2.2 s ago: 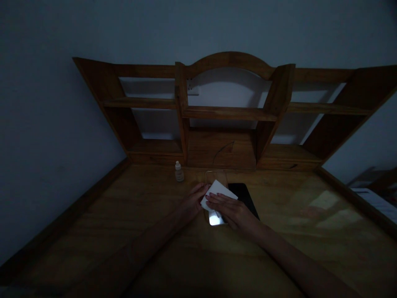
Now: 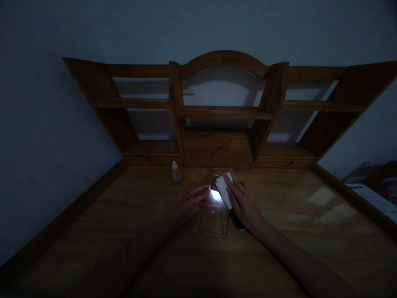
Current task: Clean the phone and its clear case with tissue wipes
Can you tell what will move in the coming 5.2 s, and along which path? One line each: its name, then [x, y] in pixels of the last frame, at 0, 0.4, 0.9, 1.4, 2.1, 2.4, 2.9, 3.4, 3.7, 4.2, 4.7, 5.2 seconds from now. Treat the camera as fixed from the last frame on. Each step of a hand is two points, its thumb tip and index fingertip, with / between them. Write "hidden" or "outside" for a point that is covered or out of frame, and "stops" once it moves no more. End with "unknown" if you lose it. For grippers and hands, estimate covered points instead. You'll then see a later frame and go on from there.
clear phone case: [215, 208] [217, 215] [213, 197] [210, 191] [205, 183] [204, 182] [207, 188] [211, 186] [210, 188] [207, 187] [209, 186] [212, 187]
white tissue wipe: [225, 190] [228, 194] [221, 190] [221, 195] [216, 193] [213, 193] [211, 197] [211, 198] [210, 200] [216, 195] [217, 194] [211, 198]
left hand: [211, 190]/[215, 189] [214, 194]/[220, 194] [205, 185]/[210, 182] [201, 182]/[206, 177] [194, 178]/[200, 175] [194, 178]/[201, 175] [197, 178]/[203, 176] [204, 184]/[207, 178] [204, 185]/[208, 180] [201, 184]/[206, 180] [202, 184]/[206, 178] [205, 187]/[209, 180]
right hand: [230, 191]/[224, 175] [233, 186]/[227, 183] [223, 198]/[225, 175] [223, 195]/[219, 198] [222, 200]/[215, 187] [219, 203]/[212, 189] [217, 206]/[209, 192] [215, 211]/[208, 194] [214, 212]/[207, 195] [220, 204]/[212, 191] [221, 203]/[213, 189] [215, 209]/[208, 195]

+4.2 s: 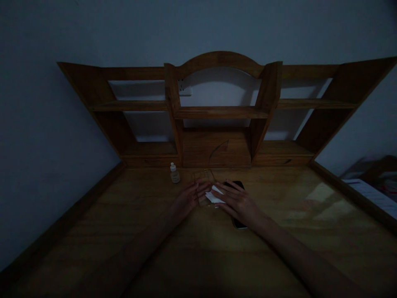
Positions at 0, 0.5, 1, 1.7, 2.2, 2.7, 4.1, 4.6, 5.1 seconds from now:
clear phone case: [205, 188] [208, 187] [210, 188] [210, 189] [208, 190] [219, 211] [221, 207] stops
white tissue wipe: [215, 195] [215, 194] [210, 198] [207, 204] [213, 202] [225, 184] [217, 189] [217, 186] [220, 194]
left hand: [200, 185]/[205, 181] [200, 185]/[204, 179] [204, 188]/[207, 181] [203, 186]/[207, 179] [201, 183]/[206, 175] [215, 200]/[218, 190] [217, 210]/[216, 187] [216, 209]/[217, 189] [220, 213]/[223, 200]
right hand: [219, 204]/[211, 192] [219, 203]/[211, 190] [214, 210]/[206, 196] [213, 214]/[204, 199] [215, 216]/[209, 196] [229, 188]/[225, 172] [219, 202]/[213, 182] [219, 199]/[212, 184] [224, 196]/[217, 193]

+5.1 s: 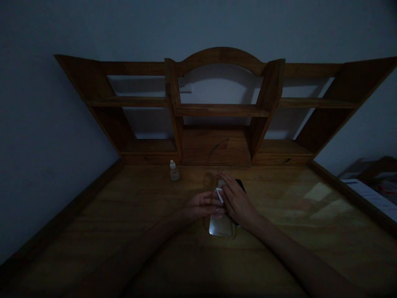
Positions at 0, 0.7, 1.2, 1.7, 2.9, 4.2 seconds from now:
clear phone case: [220, 205] [217, 197] [211, 186] [218, 199] [212, 190] [217, 201]
white tissue wipe: [220, 191] [217, 184] [213, 191] [223, 179] [209, 196] [228, 174]
left hand: [220, 211]/[222, 198] [213, 198]/[214, 188] [207, 187]/[210, 179] [213, 199]/[218, 188] [204, 187]/[210, 184] [211, 196]/[217, 189]
right hand: [223, 194]/[216, 190] [228, 193]/[214, 182] [218, 199]/[209, 184] [228, 187]/[225, 169] [215, 204]/[206, 186] [234, 182]/[227, 168]

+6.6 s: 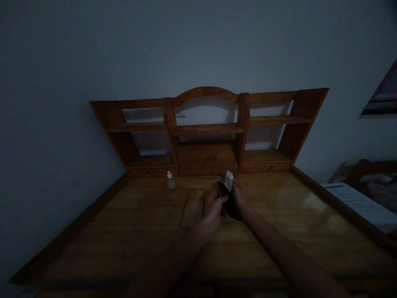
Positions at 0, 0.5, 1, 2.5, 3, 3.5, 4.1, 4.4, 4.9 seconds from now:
white tissue wipe: hidden hidden [227, 173] [220, 185] [219, 185] [214, 189] [218, 185] [225, 188] [229, 186]
black smartphone: hidden [211, 191] [200, 195] [209, 203] [207, 201] [206, 200] [209, 205] [211, 209] [214, 208]

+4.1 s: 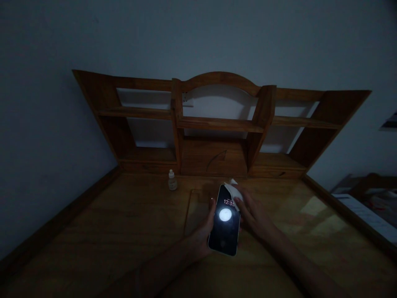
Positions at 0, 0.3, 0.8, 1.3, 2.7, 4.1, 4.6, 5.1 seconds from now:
white tissue wipe: [234, 193] [241, 197] [245, 195] [242, 193] [230, 195] [227, 201] [224, 206] [223, 209]
black smartphone: [226, 220] [228, 226] [234, 227] [234, 222] [231, 216] hidden [225, 209] [221, 206]
left hand: [214, 198]/[237, 214] [220, 202]/[241, 221] [224, 206]/[248, 225] [225, 207]/[246, 224] [222, 206]/[238, 210] unknown
right hand: [238, 201]/[233, 185] [243, 195]/[237, 201] [245, 192]/[241, 201] [242, 192]/[236, 190] [227, 210]/[224, 189] [227, 219]/[221, 196] [227, 223]/[218, 202] [225, 227]/[216, 206]

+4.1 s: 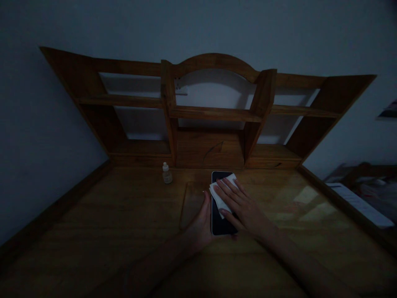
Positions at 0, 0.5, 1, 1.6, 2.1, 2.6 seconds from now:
white tissue wipe: [223, 194] [220, 198] [219, 202] [216, 207] [214, 211] [215, 214]
black smartphone: hidden [221, 201] [217, 198] [212, 193] [210, 190] [209, 189]
right hand: [223, 211]/[216, 188] [222, 215]/[213, 195] [221, 219]/[211, 198] [216, 237]/[207, 203] [224, 227]/[205, 207] [224, 228]/[205, 210]

